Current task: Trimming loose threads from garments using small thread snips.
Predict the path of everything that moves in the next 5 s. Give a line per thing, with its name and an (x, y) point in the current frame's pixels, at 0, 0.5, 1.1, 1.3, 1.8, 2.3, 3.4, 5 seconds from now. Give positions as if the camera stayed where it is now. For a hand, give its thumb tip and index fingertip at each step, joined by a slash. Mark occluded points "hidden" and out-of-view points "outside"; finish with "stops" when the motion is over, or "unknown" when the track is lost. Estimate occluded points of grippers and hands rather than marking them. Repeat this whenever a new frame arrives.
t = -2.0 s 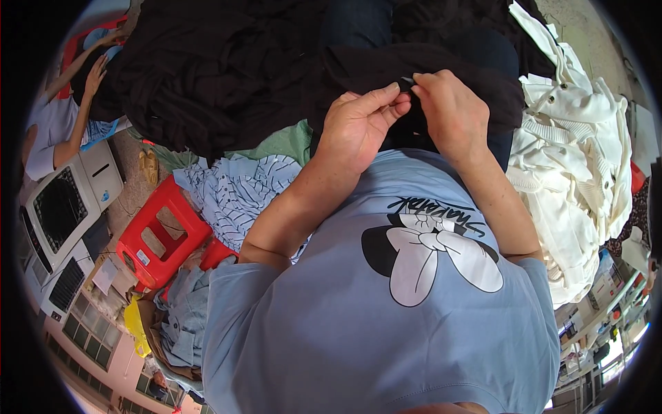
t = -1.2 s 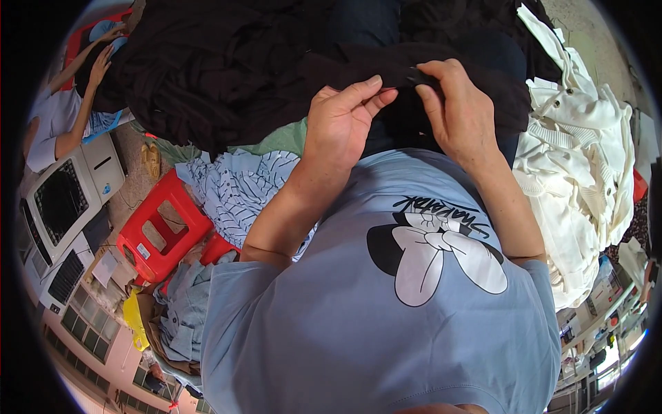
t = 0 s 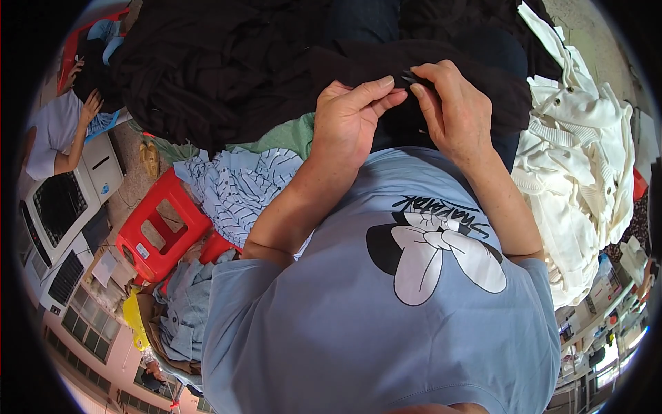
small black thread snips: (416, 79) (408, 79) (425, 86) (435, 74) (407, 80) (405, 76) hidden hidden
dark brown cardigan: (412, 62) (413, 63) (411, 64) (407, 64) (407, 62) (409, 62) (397, 81) hidden
left hand: (380, 77)/(390, 84) (383, 77)/(387, 87) (360, 65)/(379, 69) (347, 68)/(363, 70) (371, 78)/(383, 76) (376, 78)/(390, 80) (324, 125)/(326, 116) unknown
right hand: (415, 89)/(419, 76) (414, 87)/(418, 75) (419, 92)/(419, 78) (429, 82)/(430, 68) (408, 88)/(411, 70) (408, 86)/(411, 67) (372, 81)/(392, 70) (461, 65)/(457, 64)

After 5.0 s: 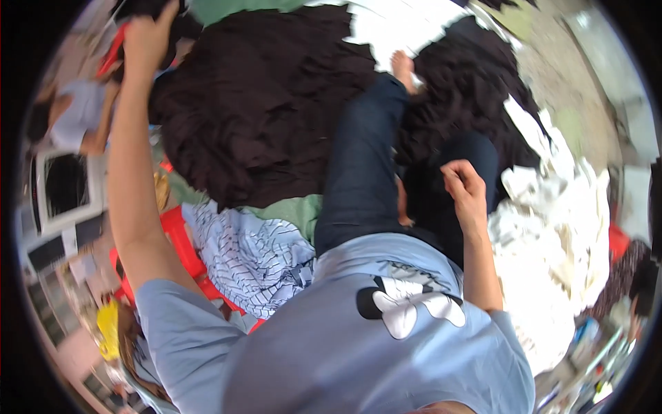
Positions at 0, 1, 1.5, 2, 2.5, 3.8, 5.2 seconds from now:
small black thread snips: hidden (479, 200) hidden hidden hidden hidden (502, 225)
dark brown cardigan: (165, 26) (307, 53) hidden hidden hidden hidden hidden
dark brown cardigan with white label: (465, 83) (475, 109) (545, 136) (576, 173) (567, 262) (440, 176) (480, 191)
left hand: (176, 4)/(159, 17) (446, 141)/(442, 130) (535, 94)/(541, 95) (606, 99)/(615, 96) (476, 190)/outside (435, 121)/(433, 107) (432, 216)/(446, 200)
right hand: (449, 172)/(446, 171) (473, 187)/(476, 183) (521, 218)/(521, 214) (553, 251)/(552, 245) (567, 225)/(564, 219) (470, 135)/(473, 126) (487, 218)/(499, 207)

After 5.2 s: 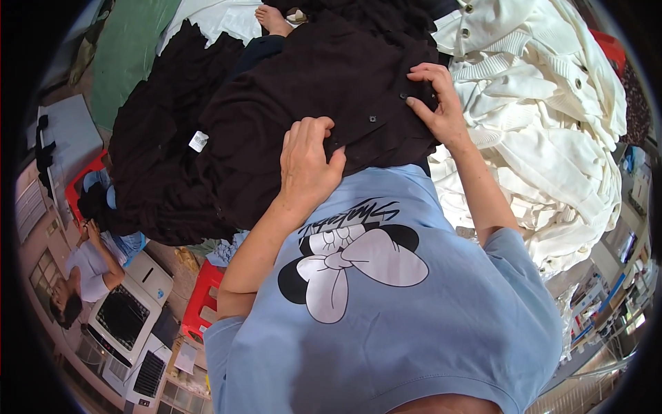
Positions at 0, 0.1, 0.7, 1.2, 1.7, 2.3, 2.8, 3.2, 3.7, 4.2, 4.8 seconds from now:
small black thread snips: (433, 95) (428, 95) (432, 65) (359, 112) (355, 117) (350, 118) (350, 118) (361, 113) (391, 106) (381, 95) (388, 98)
dark brown cardigan with white label: (326, 103) (324, 105) (319, 110) (308, 104) (308, 106) (309, 107) (309, 106) (309, 107) (314, 101) stops
left hand: (337, 148)/(331, 127) (337, 149)/(328, 128) (334, 124)/(336, 126) (328, 112)/(337, 114) (330, 112)/(337, 114) (331, 114)/(339, 115) (332, 115)/(339, 114) (331, 114)/(338, 114) (364, 94)/(360, 86) (362, 98)/(368, 95) (359, 101)/(365, 99)
right hand: (411, 100)/(413, 79) (409, 102)/(408, 79) (421, 72)/(419, 63) (354, 120)/(360, 104) (355, 124)/(362, 114) (352, 125)/(359, 116) (352, 124)/(359, 116) (358, 120)/(363, 111) (388, 115)/(389, 100) (386, 102)/(386, 90) (388, 101)/(388, 94)

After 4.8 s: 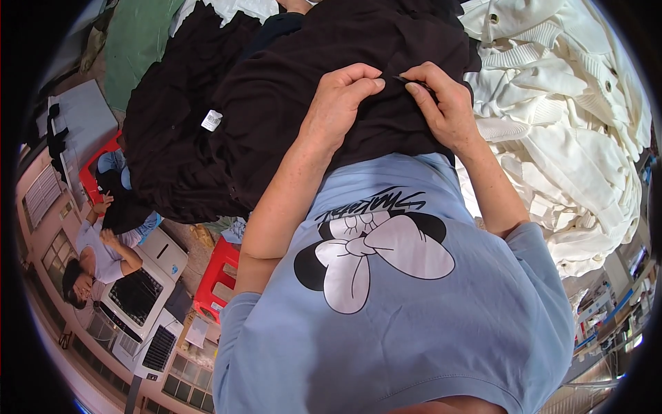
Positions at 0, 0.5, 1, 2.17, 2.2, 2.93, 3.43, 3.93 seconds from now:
small black thread snips: (411, 82) (418, 90) (439, 59) (449, 70) (448, 70) (446, 86) (428, 62) (423, 62)
dark brown cardigan with white label: (336, 83) (339, 89) (342, 86) (348, 84) stops
left hand: (379, 83)/(386, 81) (398, 50)/(388, 44) (393, 73)/(394, 51) (407, 53)/(413, 50) (407, 53)/(413, 50) (406, 55)/(409, 52) stops
right hand: (410, 85)/(410, 77) (417, 95)/(414, 80) (421, 51)/(421, 25) (426, 59)/(428, 47) (425, 61)/(428, 48) (427, 71)/(426, 62) (427, 65)/(435, 59) (426, 66)/(434, 62)

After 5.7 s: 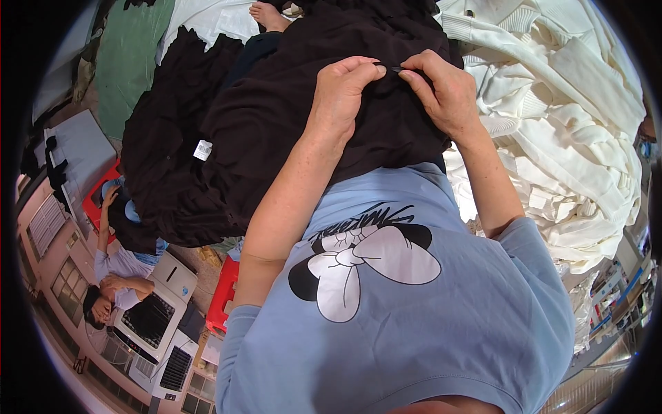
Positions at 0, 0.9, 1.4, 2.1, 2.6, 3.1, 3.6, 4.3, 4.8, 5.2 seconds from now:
small black thread snips: (398, 69) hidden hidden hidden hidden hidden hidden (301, 137) hidden hidden
dark brown cardigan with white label: (329, 106) (328, 105) (326, 99) (237, 160) (131, 223) hidden hidden hidden hidden hidden
dark brown buttoned cardigan: hidden hidden hidden hidden (323, 111) (323, 111) (323, 111) (312, 130) (313, 130) (322, 125)
left hand: (381, 68)/(387, 66) (375, 64)/(381, 60) (404, 141)/(406, 97) (275, 151)/(283, 127) (74, 304)/(65, 288) unknown
right hand: (402, 72)/(410, 68) (422, 55)/(422, 53) (447, 78)/(445, 70) (389, 69)/(379, 64) (390, 54)/(382, 52) (389, 54)/(381, 50) (388, 62)/(381, 57) (299, 157)/(278, 137) (303, 149)/(295, 143) (316, 139)/(317, 132)

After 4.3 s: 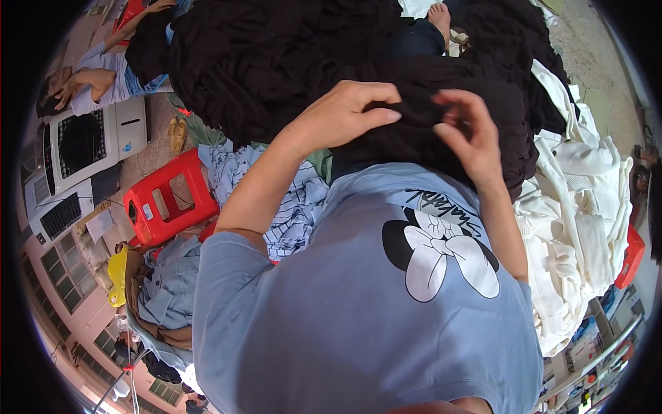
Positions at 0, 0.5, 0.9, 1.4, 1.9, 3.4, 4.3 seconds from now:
small black thread snips: (458, 119) hidden hidden hidden (479, 119) (391, 93) (431, 88)
dark brown buttoned cardigan: (429, 119) (420, 118) (426, 122) (420, 118) (433, 120) (433, 123) (412, 116)
left hand: (394, 117)/(381, 111) (355, 131)/(354, 124) (361, 140)/(363, 121) (348, 111)/(342, 95) (380, 99)/(389, 91) (384, 84)/(381, 85) (380, 100)/(384, 93)
right hand: (440, 127)/(443, 101) (442, 125)/(446, 117) (465, 131)/(475, 129) (466, 123)/(472, 123) (475, 124)/(465, 101) (396, 98)/(404, 94) (422, 90)/(421, 80)

